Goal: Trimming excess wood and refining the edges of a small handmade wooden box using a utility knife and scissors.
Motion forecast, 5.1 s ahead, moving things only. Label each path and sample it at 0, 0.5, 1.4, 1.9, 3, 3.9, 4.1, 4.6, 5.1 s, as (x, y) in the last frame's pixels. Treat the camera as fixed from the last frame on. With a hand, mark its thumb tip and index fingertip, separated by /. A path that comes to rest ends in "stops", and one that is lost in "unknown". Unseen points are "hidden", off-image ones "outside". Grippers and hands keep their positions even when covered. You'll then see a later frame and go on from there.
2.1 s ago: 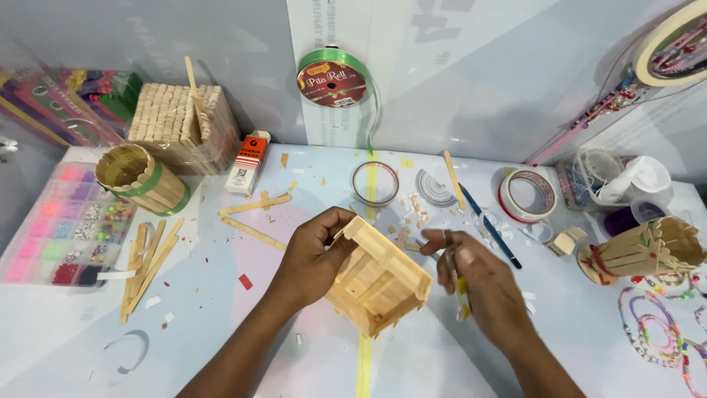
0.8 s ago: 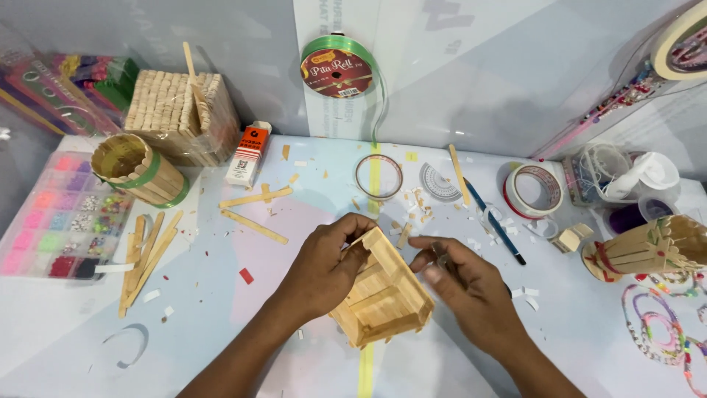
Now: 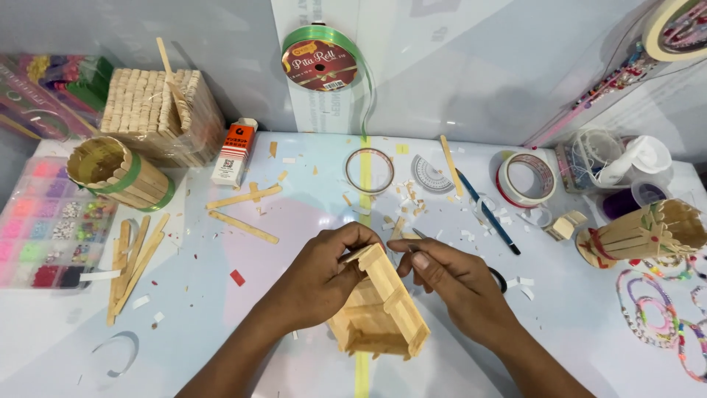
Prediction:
popsicle-stick wooden box: (378, 304) (374, 318) (376, 337) (375, 339) (376, 343) (384, 349) (399, 316) (381, 300) (380, 296)
left hand: (356, 267)/(379, 261) (364, 275)/(381, 271) (380, 284)/(391, 284) (384, 288)/(393, 284) (374, 296)/(400, 292) (390, 302)/(410, 299) (381, 272)/(398, 253) (374, 256)/(384, 240) (368, 252)/(380, 241)
right hand: (417, 257)/(389, 244) (409, 276)/(396, 249) (407, 287)/(398, 268) (407, 286)/(397, 271) (420, 283)/(415, 269) (423, 279)/(417, 263) (427, 263)/(419, 238) (404, 252)/(392, 242) (403, 250)/(392, 241)

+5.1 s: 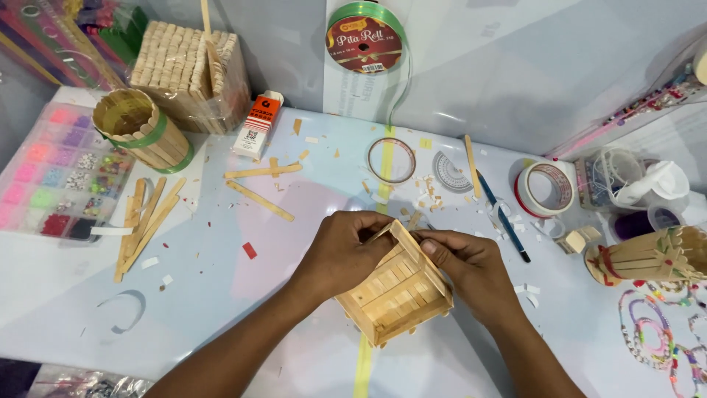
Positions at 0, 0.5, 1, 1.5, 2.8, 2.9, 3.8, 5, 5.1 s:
popsicle-stick wooden box: (395, 285) (400, 289) (404, 299) (404, 311) (404, 316) (403, 316) (407, 318) (412, 323) (414, 321)
left hand: (391, 240)/(402, 231) (396, 242)/(410, 224) (401, 253)/(421, 242) (390, 261)/(422, 256) (417, 261)/(429, 259) (412, 261)/(430, 261) (415, 261)/(433, 270) (419, 272)/(432, 276) (408, 270)/(430, 272)
right hand: (423, 242)/(411, 233) (429, 245)/(419, 226) (433, 254)/(428, 237) (440, 259)/(432, 249) (439, 272)/(435, 252) (442, 269)/(436, 255) (442, 266)/(442, 252) (456, 258)/(459, 238) (460, 255)/(467, 227)

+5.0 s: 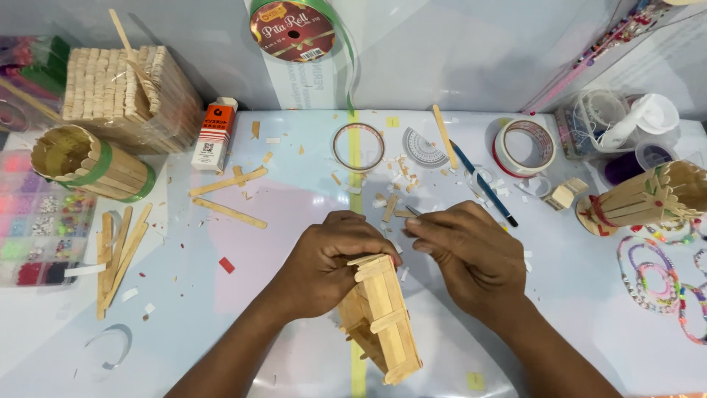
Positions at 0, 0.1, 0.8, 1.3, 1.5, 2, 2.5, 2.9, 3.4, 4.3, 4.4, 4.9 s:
popsicle-stick wooden box: (381, 318) (383, 316) (376, 307) (365, 311) (364, 306) (362, 237) (367, 223) (367, 233) (377, 227) (396, 219) (398, 219) (377, 192)
left hand: (383, 264)/(397, 266) (372, 264)/(393, 263) (379, 261)/(386, 250) (368, 260)/(377, 252) (366, 256)/(374, 245) (336, 207)/(339, 185) (337, 211)/(331, 165) (339, 199)/(341, 174) (365, 227)/(344, 179) (359, 218)/(348, 179) (361, 217)/(348, 178) (298, 173)/(306, 164)
right hand: (418, 244)/(416, 223) (422, 240)/(422, 210) (429, 220)/(413, 215) (435, 218)/(417, 213) (422, 220)/(411, 225) (409, 254)/(385, 212) (401, 244)/(395, 214) (413, 225)/(398, 212) (399, 227)/(398, 204) (405, 218)/(409, 193) (405, 218)/(410, 194) (412, 205)/(414, 192)

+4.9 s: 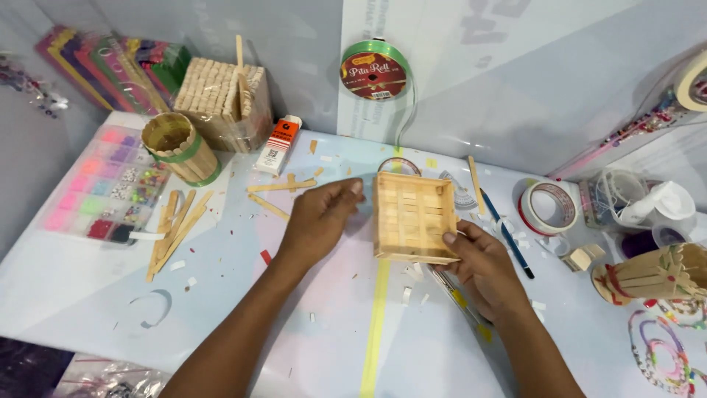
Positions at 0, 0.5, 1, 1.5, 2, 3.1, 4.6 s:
popsicle-stick wooden box: (415, 218) (376, 238) (373, 240) (376, 243) (377, 241) (413, 222) (420, 221)
left hand: (358, 186)/(361, 181) (325, 172)/(328, 164) (347, 208)/(349, 192) (345, 213)/(352, 206) (348, 209)/(356, 203) (388, 220)/(390, 188) (388, 224)/(390, 192)
right hand: (447, 234)/(447, 225) (415, 253)/(414, 235) (410, 288)/(403, 262) (417, 276)/(408, 270) (415, 274)/(405, 269) (446, 250)/(440, 225) (447, 246)/(442, 222)

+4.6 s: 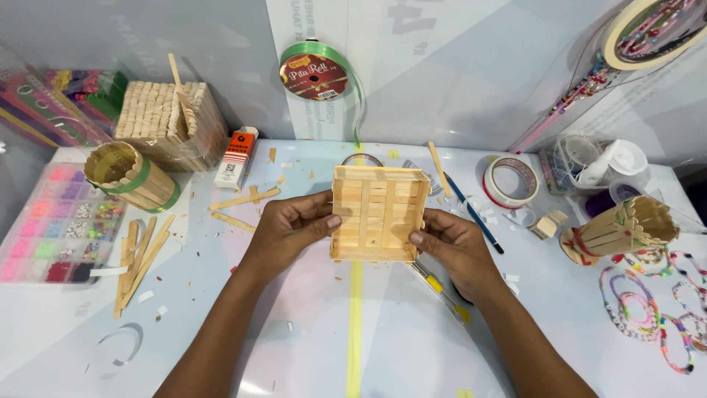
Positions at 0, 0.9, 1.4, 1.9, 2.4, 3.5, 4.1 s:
popsicle-stick wooden box: (378, 214) (378, 215) (378, 217) (373, 211) (373, 215) (290, 159) (284, 151)
yellow utility knife: (441, 292) (441, 292) (441, 292) (441, 292) (441, 292) (438, 288) (468, 295)
black-handled scissors: (447, 280) (447, 280) (447, 280) (447, 280) (447, 280) (441, 266) (453, 250)
left hand: (343, 223)/(345, 190) (345, 224)/(347, 194) (344, 220)/(345, 188) (333, 215)/(333, 184) (332, 215)/(329, 176) (257, 166)/(238, 143) (247, 160)/(224, 141)
right hand: (407, 235)/(402, 212) (406, 235)/(400, 212) (409, 233)/(401, 213) (416, 227)/(403, 213) (413, 229)/(400, 217) (421, 266)/(426, 255) (444, 263)/(456, 261)

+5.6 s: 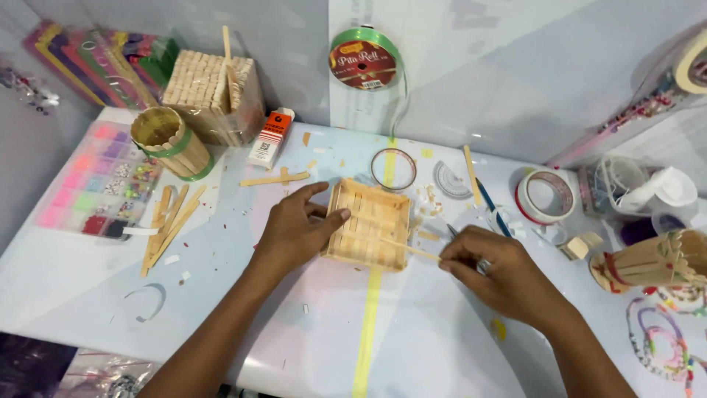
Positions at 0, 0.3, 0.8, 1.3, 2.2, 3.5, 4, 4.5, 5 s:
popsicle-stick wooden box: (368, 224) (363, 239) (363, 239) (363, 239) (363, 239) (348, 267) (355, 275) (316, 242) (318, 264)
wooden popsicle stick: (407, 248) (370, 249) (353, 245) (354, 246) (357, 248) (453, 243) (443, 281) stops
left hand: (347, 212)/(326, 186) (323, 224)/(317, 215) (317, 239)/(330, 233) (317, 243)/(331, 237) (317, 246)/(328, 240) (321, 227)/(334, 221) (335, 235)/(342, 227) (293, 207)/(302, 201) (307, 224)/(321, 217)
right hand: (444, 265)/(446, 269) (410, 263)/(404, 262) (396, 261)/(390, 261) (395, 261)/(390, 261) (395, 262)/(392, 262) (482, 270)/(476, 261) (461, 250)/(460, 252) (448, 241)/(445, 239) (423, 224)/(415, 216)

